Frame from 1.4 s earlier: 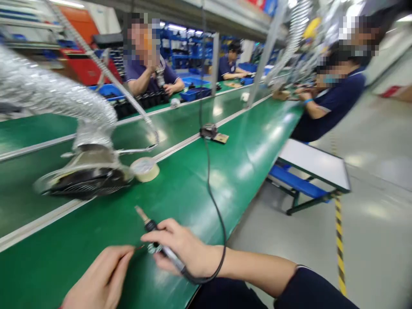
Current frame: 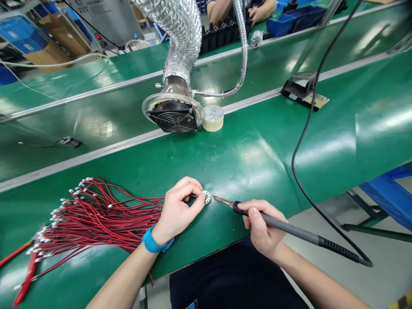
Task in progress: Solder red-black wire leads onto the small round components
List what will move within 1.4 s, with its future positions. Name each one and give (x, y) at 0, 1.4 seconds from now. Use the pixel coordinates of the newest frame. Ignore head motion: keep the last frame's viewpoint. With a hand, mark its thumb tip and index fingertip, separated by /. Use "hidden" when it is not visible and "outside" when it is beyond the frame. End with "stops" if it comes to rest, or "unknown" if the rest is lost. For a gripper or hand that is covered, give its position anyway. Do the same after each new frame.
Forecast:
soldering iron: (274, 222) (271, 210)
right hand: (249, 208)/(238, 208) (251, 197)/(240, 201)

